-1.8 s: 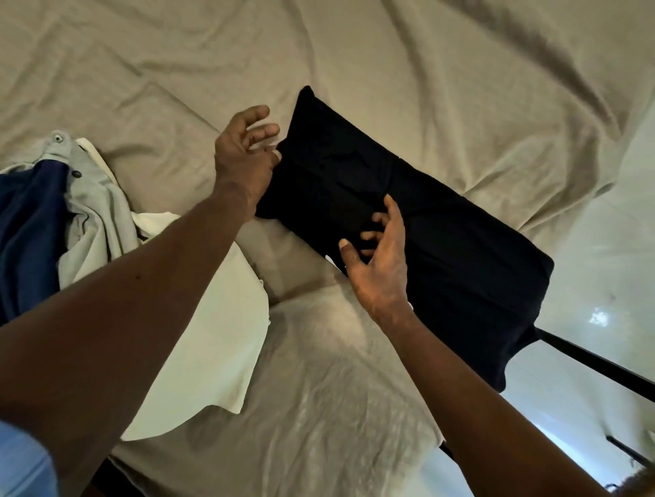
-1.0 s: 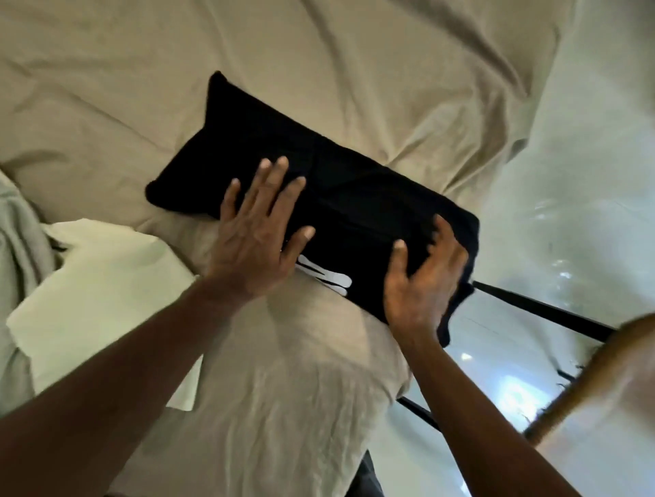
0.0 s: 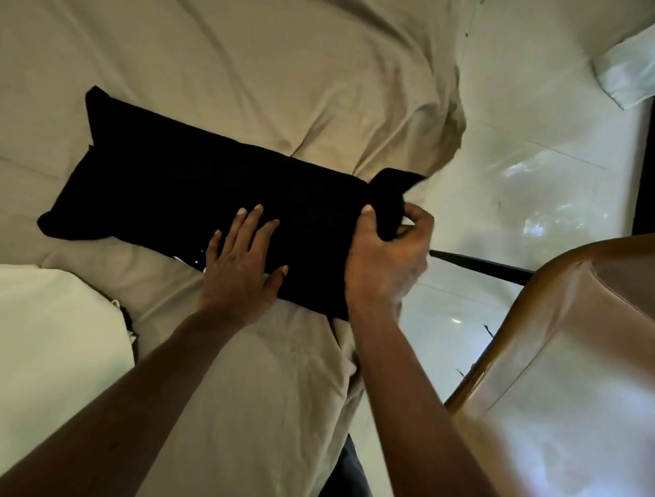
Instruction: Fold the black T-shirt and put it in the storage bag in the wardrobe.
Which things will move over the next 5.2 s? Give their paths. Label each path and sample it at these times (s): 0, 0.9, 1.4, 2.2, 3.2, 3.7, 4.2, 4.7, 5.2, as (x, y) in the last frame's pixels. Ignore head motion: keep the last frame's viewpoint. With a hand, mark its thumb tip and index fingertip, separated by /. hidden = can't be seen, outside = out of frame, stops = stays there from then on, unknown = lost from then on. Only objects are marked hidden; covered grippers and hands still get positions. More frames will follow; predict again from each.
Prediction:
black T-shirt with white lettering: (235, 190) (207, 203) (209, 203) (200, 202) (171, 189) (159, 189) (166, 235) (161, 225) (157, 226)
left hand: (281, 264)/(270, 217) (272, 266)/(260, 254) (260, 274)/(241, 263) (327, 305)/(315, 270) (212, 252)/(211, 233) (186, 243)/(146, 216) (204, 287)/(216, 273) (100, 246)/(79, 251) (136, 275)/(149, 282)
right hand: (375, 205)/(401, 206) (349, 221)/(363, 214) (360, 191)/(364, 199) (294, 187)/(335, 158) (290, 131)/(289, 132) (244, 154)/(266, 157) (279, 206)/(279, 177) (207, 168)/(239, 164) (235, 184)/(232, 191)

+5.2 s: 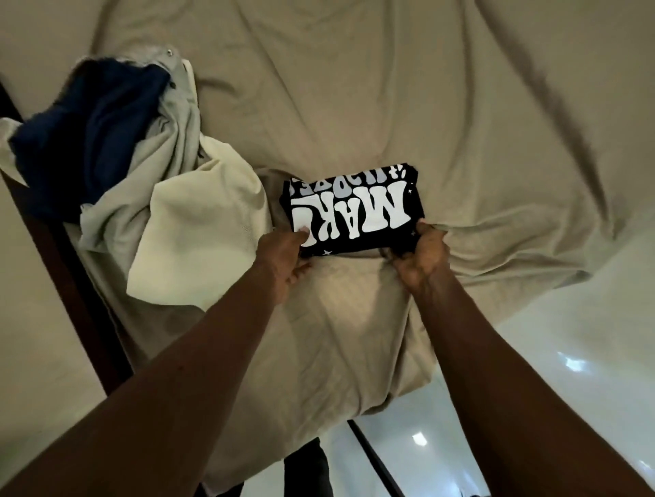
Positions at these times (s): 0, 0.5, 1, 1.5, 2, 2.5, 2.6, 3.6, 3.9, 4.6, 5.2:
black T-shirt with white lettering: (353, 210) (316, 259) hidden hidden hidden hidden hidden hidden hidden hidden hidden
left hand: (310, 226)/(307, 235) (259, 291)/(266, 279) unknown
right hand: (411, 218)/(403, 220) (381, 269)/(368, 230) unknown

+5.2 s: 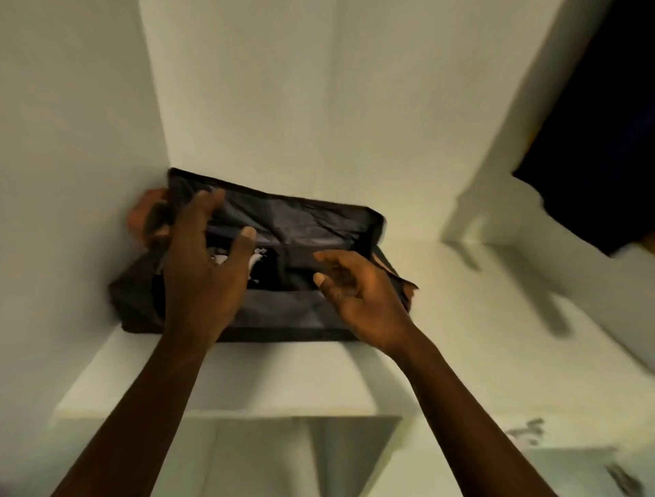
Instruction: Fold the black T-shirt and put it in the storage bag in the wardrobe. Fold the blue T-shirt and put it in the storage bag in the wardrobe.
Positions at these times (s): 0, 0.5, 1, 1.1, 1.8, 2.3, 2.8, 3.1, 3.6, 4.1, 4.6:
left hand: (247, 229)/(218, 192) outside unknown
right hand: (318, 277)/(316, 257) outside unknown

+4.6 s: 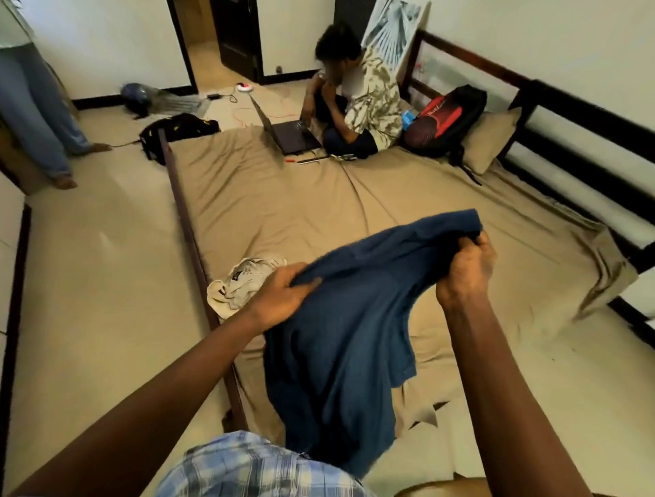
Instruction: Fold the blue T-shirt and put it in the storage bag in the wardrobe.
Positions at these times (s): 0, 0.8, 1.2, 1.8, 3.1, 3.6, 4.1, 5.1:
blue T-shirt: (348, 338) (342, 341) (306, 346) (307, 334) (287, 336) (305, 336) (319, 352) (336, 355)
left hand: (323, 279)/(324, 282) (293, 291)/(298, 286) (263, 316)/(268, 305) (236, 272)/(230, 267) (245, 325)/(243, 325) (247, 320)/(238, 303) (337, 299)/(345, 284) (360, 322)/(365, 306)
right hand: (457, 237)/(454, 223) (401, 234)/(397, 230) (328, 272)/(342, 264) (261, 327)/(277, 302) (276, 277)/(278, 277) (295, 316)/(300, 308) (388, 354)/(400, 355) (411, 368)/(429, 367)

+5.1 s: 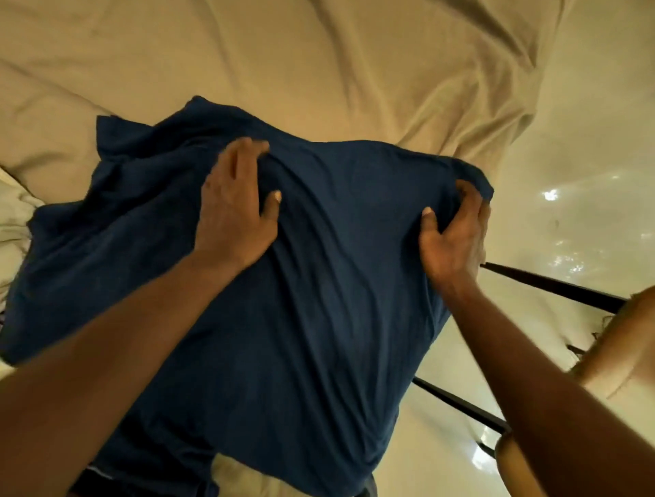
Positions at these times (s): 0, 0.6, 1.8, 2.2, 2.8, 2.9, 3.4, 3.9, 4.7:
blue T-shirt: (276, 297) (260, 281) (273, 290) (274, 265) (274, 282) (274, 282) (254, 263) (221, 269) (206, 263)
left hand: (278, 194)/(265, 149) (229, 460)/(240, 428) (127, 409)/(164, 407) (190, 290)/(190, 290) (141, 314)/(141, 297) (159, 376)/(153, 333) (100, 414)/(107, 381) outside (32, 315)/(55, 337)
right hand: (427, 213)/(457, 189) (375, 438)/(364, 448) unknown

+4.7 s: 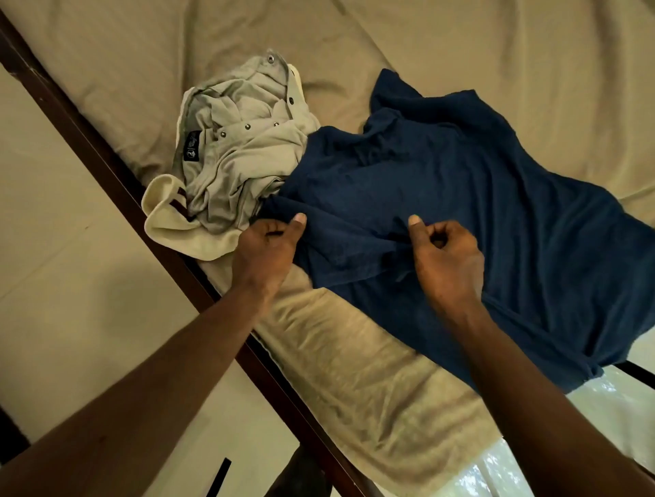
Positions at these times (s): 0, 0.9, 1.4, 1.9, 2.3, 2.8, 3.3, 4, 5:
blue T-shirt: (461, 231) (473, 232) (474, 237) (471, 236) (471, 234) (475, 241) (460, 251) (460, 245) (453, 241)
left hand: (303, 210)/(294, 234) (318, 187)/(299, 147) (317, 215)/(308, 136) (321, 233)/(346, 165) (321, 220)/(334, 188) (327, 160)/(318, 149) (353, 104)/(341, 115) (376, 17)/(388, 11) (372, 55)/(337, 73)
right hand: (416, 213)/(419, 236) (395, 256)/(402, 247) (405, 267)/(418, 258) (393, 271)/(407, 249) (387, 272)/(406, 261) (444, 239)/(450, 234) (469, 118)/(474, 121) (478, 105)/(479, 107) (473, 96)/(494, 87)

